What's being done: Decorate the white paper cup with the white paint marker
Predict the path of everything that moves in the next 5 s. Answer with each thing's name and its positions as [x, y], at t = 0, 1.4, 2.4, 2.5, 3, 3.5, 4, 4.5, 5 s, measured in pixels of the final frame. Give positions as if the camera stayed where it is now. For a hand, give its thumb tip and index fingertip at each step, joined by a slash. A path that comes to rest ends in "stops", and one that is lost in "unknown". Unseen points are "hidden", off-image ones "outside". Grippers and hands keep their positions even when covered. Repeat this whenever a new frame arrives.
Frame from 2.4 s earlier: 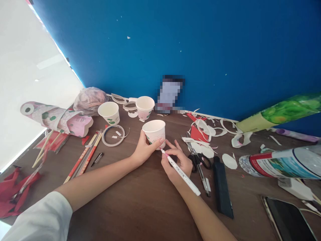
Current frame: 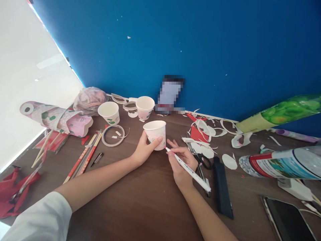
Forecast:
white paint marker: [189, 170] [189, 169] [188, 168] [188, 168] [193, 162] [190, 166] [189, 165] [190, 165] [192, 163]
right hand: [169, 151]/[171, 153] [170, 150]/[172, 150] [168, 150]/[170, 151] [168, 150]/[170, 151] [180, 146]/[174, 149] [169, 149]/[171, 151] [168, 149]/[170, 151] [169, 148]/[172, 150] [173, 147]/[174, 150]

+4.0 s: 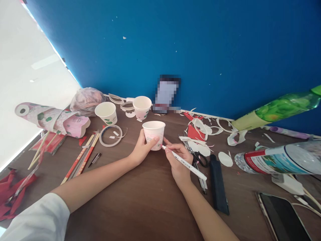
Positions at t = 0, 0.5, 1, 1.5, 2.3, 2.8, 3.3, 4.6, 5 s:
white paint marker: [185, 163] [186, 163] [188, 161] [186, 161] [187, 160] [189, 154] [186, 157] stops
right hand: [165, 147]/[167, 150] [166, 147]/[168, 149] [169, 146]/[171, 148] [166, 148]/[168, 150] [168, 145]/[170, 149] [198, 140]/[175, 144] [169, 145]/[173, 146] stops

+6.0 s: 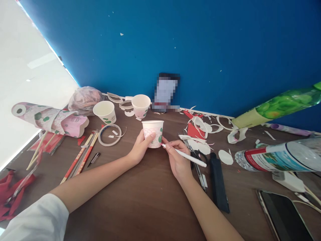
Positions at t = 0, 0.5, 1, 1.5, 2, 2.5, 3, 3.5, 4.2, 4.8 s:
right hand: [167, 144]/[170, 147] [170, 143]/[173, 147] [169, 144]/[172, 147] [167, 144]/[170, 147] [167, 142]/[171, 147] [169, 142]/[172, 146] [168, 142]/[171, 146] [168, 142]/[171, 146] [194, 137]/[172, 143] [169, 144]/[172, 145]

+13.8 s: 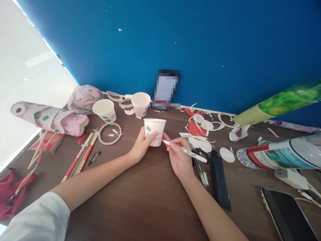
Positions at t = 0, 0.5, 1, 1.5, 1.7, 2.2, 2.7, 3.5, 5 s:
left hand: [155, 130]/[153, 128] [156, 131]/[154, 130] [156, 131]/[155, 129] [157, 131]/[156, 130] [159, 132]/[159, 132] [159, 133]/[156, 129] [160, 133]/[160, 131] [156, 131]/[153, 130] [156, 132]/[151, 129]
right hand: [169, 142]/[173, 145] [170, 141]/[173, 144] [170, 141]/[174, 145] [171, 140]/[175, 144] [172, 140]/[175, 143] [171, 140]/[174, 144] [172, 140]/[175, 144] [168, 143]/[172, 143] [176, 139]/[177, 141]

